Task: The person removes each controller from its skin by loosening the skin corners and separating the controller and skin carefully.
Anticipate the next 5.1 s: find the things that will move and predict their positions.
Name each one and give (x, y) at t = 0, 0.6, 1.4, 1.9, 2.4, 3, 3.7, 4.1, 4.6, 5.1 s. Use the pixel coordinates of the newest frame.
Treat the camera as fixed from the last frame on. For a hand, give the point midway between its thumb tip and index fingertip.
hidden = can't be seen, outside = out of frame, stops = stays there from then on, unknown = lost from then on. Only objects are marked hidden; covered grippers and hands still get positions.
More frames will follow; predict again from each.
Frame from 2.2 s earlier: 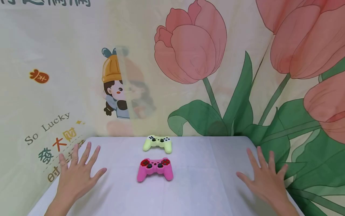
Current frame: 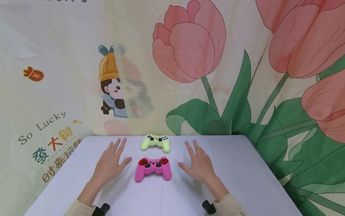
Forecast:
red game controller: (153, 164) (153, 164) (153, 165) (153, 165) (154, 163) (161, 161) (166, 162) (166, 163) (166, 165) (170, 170)
pink silicone controller skin: (153, 168) (153, 168) (153, 169) (153, 169) (154, 166) (161, 164) (166, 165) (166, 166) (166, 168) (170, 174)
left hand: (126, 150) (135, 152) (141, 158) (143, 161) (143, 158) (151, 157) (156, 159) (156, 160) (155, 162) (160, 169)
right hand: (181, 153) (168, 155) (162, 158) (161, 160) (161, 158) (167, 157) (174, 159) (174, 160) (174, 162) (180, 168)

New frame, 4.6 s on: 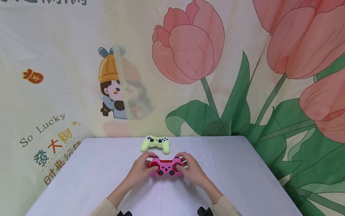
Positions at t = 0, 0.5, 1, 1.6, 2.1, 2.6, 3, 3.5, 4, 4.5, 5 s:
red game controller: (166, 166) (171, 171) (172, 174) (172, 176) (171, 178) (171, 179) (171, 180) stops
pink silicone controller skin: (166, 169) (171, 174) (172, 177) (172, 179) (171, 181) (171, 182) (171, 183) stops
left hand: (156, 163) (160, 170) (162, 172) (164, 176) (163, 178) (164, 180) (163, 182) (163, 182) (163, 185) stops
right hand: (174, 163) (180, 169) (182, 172) (182, 175) (181, 177) (179, 176) (175, 177) (175, 179) (177, 183) (178, 181) (179, 178)

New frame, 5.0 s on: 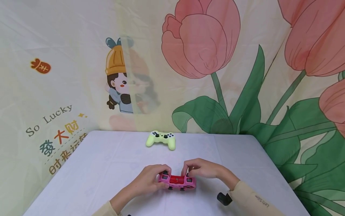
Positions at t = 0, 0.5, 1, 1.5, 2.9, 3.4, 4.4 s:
red game controller: (177, 181) (177, 180) (178, 181) (178, 181) (178, 175) (178, 173) (178, 172)
pink silicone controller skin: (177, 184) (177, 184) (178, 184) (178, 184) (178, 178) (178, 175) (178, 174)
left hand: (169, 183) (169, 183) (169, 182) (169, 183) (170, 174) (171, 171) (171, 170)
right hand: (185, 176) (186, 176) (187, 175) (188, 175) (194, 173) (192, 168) (185, 170)

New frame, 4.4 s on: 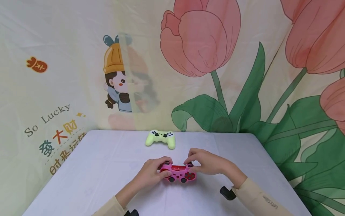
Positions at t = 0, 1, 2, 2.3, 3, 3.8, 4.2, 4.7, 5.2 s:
left hand: (171, 169) (171, 169) (171, 168) (171, 167) (171, 163) stops
right hand: (185, 170) (187, 170) (194, 171) (195, 172) (193, 166) (193, 165) (193, 165) (195, 167) (199, 176)

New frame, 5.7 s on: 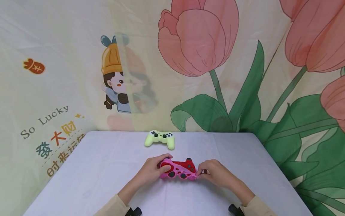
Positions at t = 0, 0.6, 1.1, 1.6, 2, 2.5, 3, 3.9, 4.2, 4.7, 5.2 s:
red game controller: (178, 168) (178, 168) (178, 168) (178, 168) (178, 168) (179, 169) (183, 169) (184, 173) (184, 173) (184, 176) (183, 179)
pink silicone controller skin: (178, 171) (178, 172) (178, 172) (177, 171) (177, 171) (178, 172) (183, 172) (182, 177) (182, 177) (182, 179) (181, 183)
left hand: (170, 163) (171, 163) (171, 163) (171, 163) (171, 164) (171, 166) (175, 168) (177, 173) (175, 174) (174, 177) (174, 178)
right hand: (196, 179) (196, 170) (184, 162) (180, 164) (180, 166) (181, 167) (186, 168) (187, 174) (187, 174) (188, 177) (188, 180)

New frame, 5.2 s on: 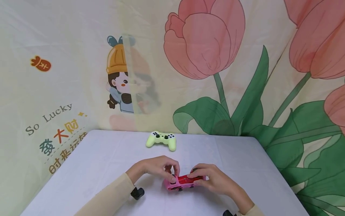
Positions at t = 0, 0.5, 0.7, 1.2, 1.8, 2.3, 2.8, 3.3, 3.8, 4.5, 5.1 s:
red game controller: (185, 181) (184, 181) (184, 181) (182, 183) (184, 182) (186, 176) (186, 174) stops
pink silicone controller skin: (183, 185) (182, 186) (182, 186) (180, 188) (182, 186) (183, 179) (183, 177) stops
left hand: (175, 180) (174, 182) (173, 182) (171, 183) (171, 179) (169, 171) (167, 169) (168, 167) (169, 164) (178, 168) (177, 170)
right hand: (190, 182) (191, 181) (191, 182) (189, 183) (189, 182) (190, 176) (188, 173) (187, 171) stops

